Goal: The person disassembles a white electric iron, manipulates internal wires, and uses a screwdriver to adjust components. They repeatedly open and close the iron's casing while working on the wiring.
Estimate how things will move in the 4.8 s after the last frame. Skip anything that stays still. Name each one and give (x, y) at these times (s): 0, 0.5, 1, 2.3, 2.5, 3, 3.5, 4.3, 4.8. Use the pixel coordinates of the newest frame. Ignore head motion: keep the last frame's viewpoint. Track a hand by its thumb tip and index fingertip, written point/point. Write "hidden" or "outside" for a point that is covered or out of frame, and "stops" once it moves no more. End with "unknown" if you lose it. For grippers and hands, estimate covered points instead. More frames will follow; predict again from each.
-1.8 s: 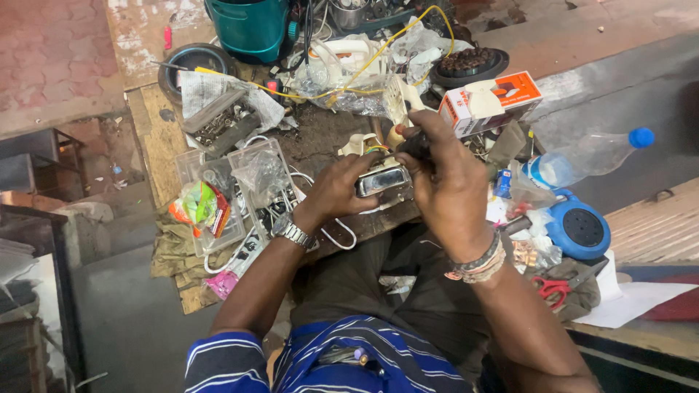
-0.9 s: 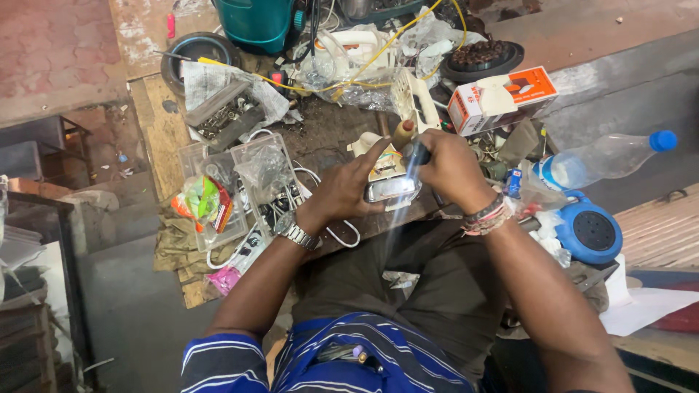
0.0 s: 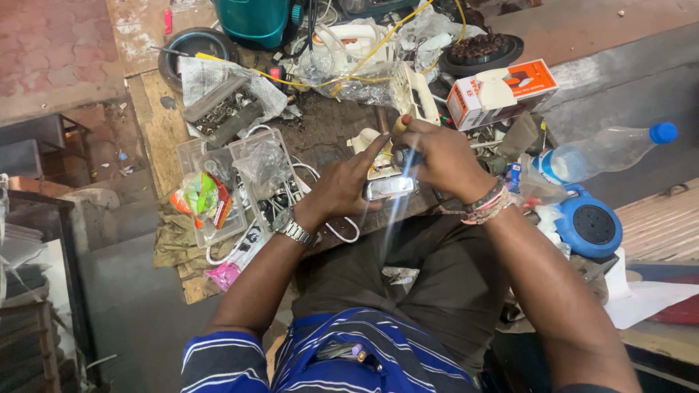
white electric iron: (383, 171) (386, 174) (388, 174) (360, 139) (360, 139) (359, 147) (359, 148) (365, 143) (365, 143)
black-handled screwdriver: (405, 156) (405, 157) (410, 156) (494, 146) (485, 160) (441, 150) (443, 161) stops
white power cord: (353, 237) (353, 237) (353, 237) (353, 237) (353, 237) (353, 237) (369, 215) (374, 220) (375, 219)
left hand: (383, 209)/(383, 133) (384, 213)/(390, 134) (386, 213)/(389, 133) (353, 180)/(377, 149) (349, 181)/(374, 148) (351, 186)/(372, 145) (368, 153)/(341, 121) (357, 187)/(352, 182) (362, 188)/(358, 186)
right hand: (407, 167)/(404, 150) (404, 167)/(406, 148) (409, 167)/(407, 145) (475, 144)/(496, 134) (472, 160)/(490, 153) (440, 174)/(442, 163) (391, 183)/(389, 168) (379, 185)/(377, 178) (379, 188)/(379, 178)

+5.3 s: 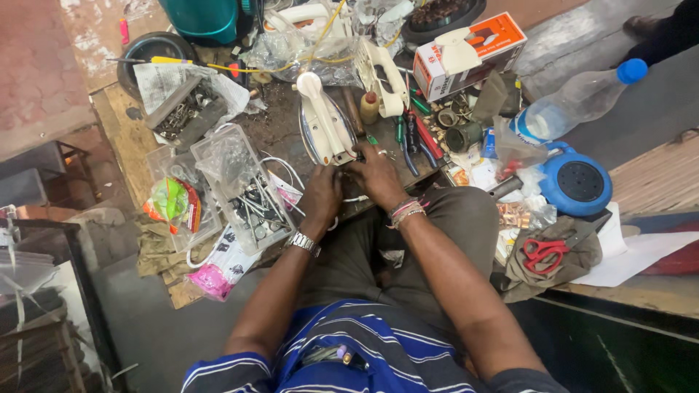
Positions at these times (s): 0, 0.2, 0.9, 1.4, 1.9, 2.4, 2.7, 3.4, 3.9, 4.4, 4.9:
white power cord: (352, 200) (351, 200) (352, 201) (368, 200) (369, 204) (369, 204) (370, 203) (377, 202) stops
left hand: (339, 175)/(336, 171) (337, 174)/(334, 172) (335, 171)/(332, 168) (359, 192)/(354, 187) (358, 197)/(353, 189) (355, 193)/(351, 192) (356, 198)/(349, 193) (368, 200)/(356, 197) stops
right hand: (351, 176)/(347, 168) (352, 175)/(345, 167) (416, 154)/(416, 148) (395, 171)/(397, 172) (399, 171)/(398, 171) (399, 171)/(394, 168) (387, 172)/(389, 163) (500, 185)/(504, 180) (469, 236)/(461, 231) (476, 222)/(468, 215) (476, 224)/(472, 214)

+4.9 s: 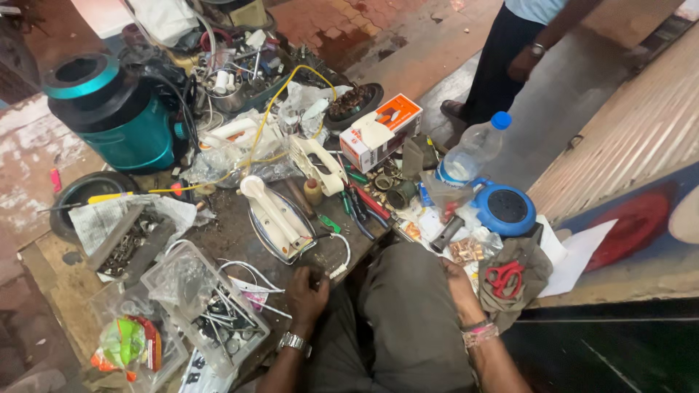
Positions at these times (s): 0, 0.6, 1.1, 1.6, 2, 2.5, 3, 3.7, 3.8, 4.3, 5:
white power cord: (336, 272) (334, 275) (331, 274) (331, 273) (328, 274) (326, 276) (309, 286) (295, 290) stops
left hand: (326, 273)/(317, 275) (323, 277)/(314, 277) (316, 275)/(307, 273) (313, 271)/(307, 272) (308, 274)/(305, 273) (305, 281)/(308, 276) (280, 278)/(286, 264) (237, 231)/(221, 214) (235, 229)/(222, 216) (230, 228)/(224, 230) (226, 229)/(225, 226)
right hand: (432, 270)/(426, 262) (342, 254)/(331, 239) (333, 248)/(334, 244) (328, 251)/(322, 243) (329, 253)/(322, 245) (329, 251)/(323, 243) (313, 249)/(301, 232) (316, 254)/(302, 238) (315, 253)/(302, 238) (316, 254)/(305, 241) (320, 258)/(301, 242)

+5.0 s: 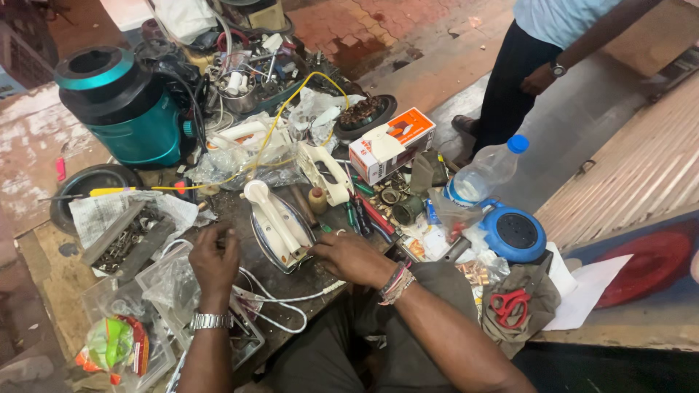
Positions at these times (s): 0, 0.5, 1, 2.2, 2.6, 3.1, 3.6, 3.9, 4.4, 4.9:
left hand: (231, 232)/(230, 228) (232, 235)/(227, 228) (235, 232)/(229, 240) (234, 238)/(229, 255) (238, 234)/(233, 238) (235, 236)/(231, 229) (235, 235)/(231, 228) (231, 237)/(229, 226) stops
right hand: (324, 267)/(306, 250) (321, 267)/(308, 251) (321, 268)/(306, 252) (361, 219)/(364, 228) (328, 245)/(337, 237) (327, 246)/(332, 239) (325, 249)/(328, 242) (326, 249)/(329, 242) (338, 249)/(324, 240) (338, 243)/(327, 236)

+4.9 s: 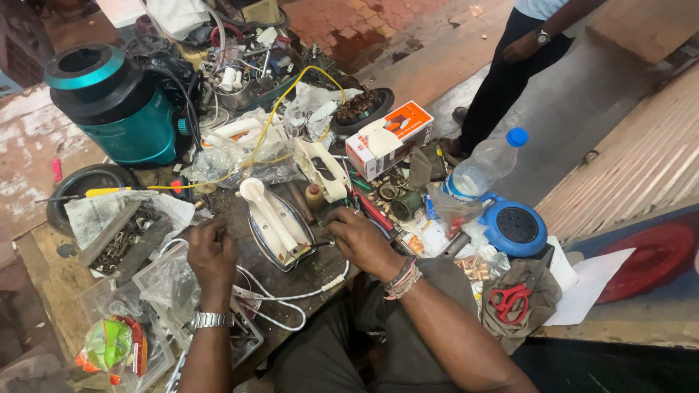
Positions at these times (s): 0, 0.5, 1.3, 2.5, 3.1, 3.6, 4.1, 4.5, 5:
left hand: (224, 235)/(223, 223) (228, 234)/(227, 224) (232, 234)/(226, 219) (228, 239)/(231, 224) (242, 240)/(239, 229) (241, 238)/(237, 236) (233, 243)/(234, 229) (235, 241)/(231, 225) (241, 239)/(238, 236)
right hand: (337, 240)/(326, 233) (332, 240)/(320, 228) (326, 244)/(314, 218) (335, 246)/(315, 231) (329, 260)/(329, 248) (325, 253)/(334, 248) (338, 251)/(321, 238) (328, 249)/(322, 225) (325, 244)/(346, 244)

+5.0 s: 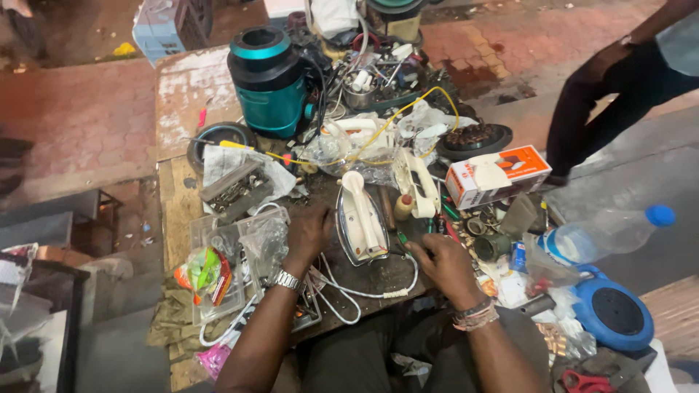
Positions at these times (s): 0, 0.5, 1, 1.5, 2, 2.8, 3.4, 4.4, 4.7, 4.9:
left hand: (331, 217)/(328, 213) (326, 218)/(333, 205) (324, 217)/(331, 203) (326, 213)/(329, 202) (329, 214)/(328, 206) (381, 204)/(390, 191) (567, 365)/(580, 368) outside outside outside
right hand: (409, 247)/(428, 254) (413, 248)/(413, 231) (419, 251)/(414, 227) (415, 249)/(410, 228) (411, 250)/(408, 227) outside outside outside outside outside

